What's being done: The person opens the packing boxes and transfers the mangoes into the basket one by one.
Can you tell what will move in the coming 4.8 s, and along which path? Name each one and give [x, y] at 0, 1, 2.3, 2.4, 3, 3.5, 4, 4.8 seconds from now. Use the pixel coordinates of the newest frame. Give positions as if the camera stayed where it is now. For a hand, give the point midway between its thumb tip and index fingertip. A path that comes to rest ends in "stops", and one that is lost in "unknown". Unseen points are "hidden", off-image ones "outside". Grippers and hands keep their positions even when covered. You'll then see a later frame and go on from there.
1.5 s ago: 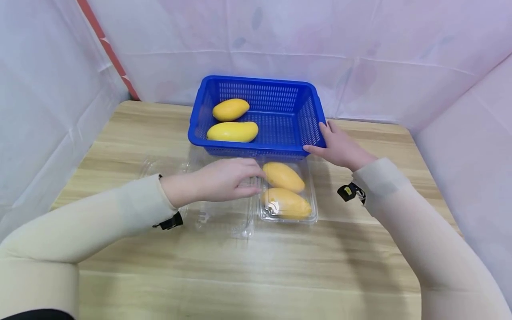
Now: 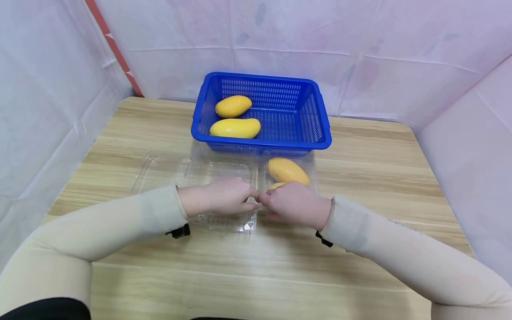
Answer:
clear plastic clamshell box: [290, 185] [292, 185] [292, 184] [292, 185] [293, 185] [291, 188] [294, 189] [298, 193]
left hand: [268, 208] [273, 218] [275, 216] [275, 215] [272, 202] [268, 164] [270, 162] [274, 166]
right hand: [274, 210] [281, 209] [281, 210] [280, 208] [282, 211] [279, 216] [286, 166] [273, 161]

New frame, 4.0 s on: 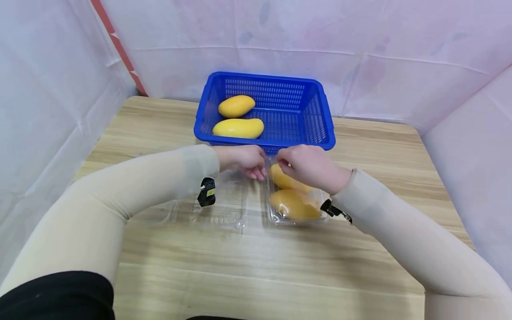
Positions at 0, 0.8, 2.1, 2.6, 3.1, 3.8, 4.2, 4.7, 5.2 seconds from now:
left hand: [272, 162] [276, 166] [284, 163] [286, 166] [287, 166] [278, 163] [232, 123] [222, 115] [223, 118]
right hand: [288, 166] [276, 161] [283, 157] [284, 158] [284, 159] [292, 154] [287, 154] [287, 160] [320, 144]

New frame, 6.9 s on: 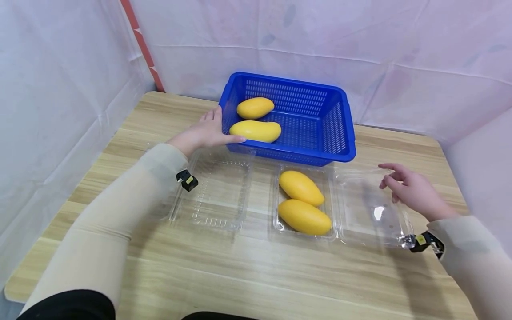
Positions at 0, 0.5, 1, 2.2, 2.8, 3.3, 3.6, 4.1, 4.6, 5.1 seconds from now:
right hand: [393, 172] [384, 176] [376, 176] [338, 182] [310, 185] [307, 188] stops

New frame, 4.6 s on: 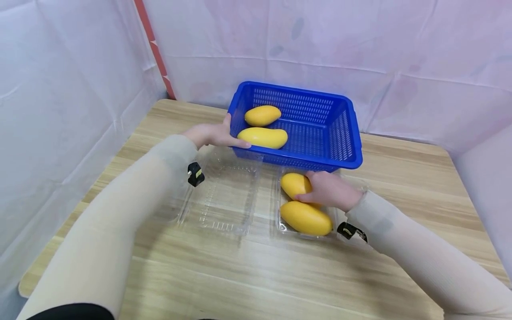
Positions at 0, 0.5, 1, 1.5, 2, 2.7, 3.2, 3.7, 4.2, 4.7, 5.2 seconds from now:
right hand: [310, 194] [309, 192] [308, 188] [310, 189] [311, 187] [312, 186] [312, 187] [313, 188] [314, 188] [315, 187] [318, 184]

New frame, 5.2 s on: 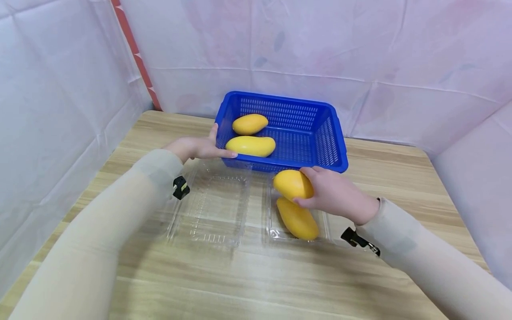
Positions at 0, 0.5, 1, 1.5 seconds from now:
orange-yellow mango: [294, 186] [298, 181] [302, 173] [305, 166]
right hand: [306, 189] [310, 183] [314, 175] [317, 167]

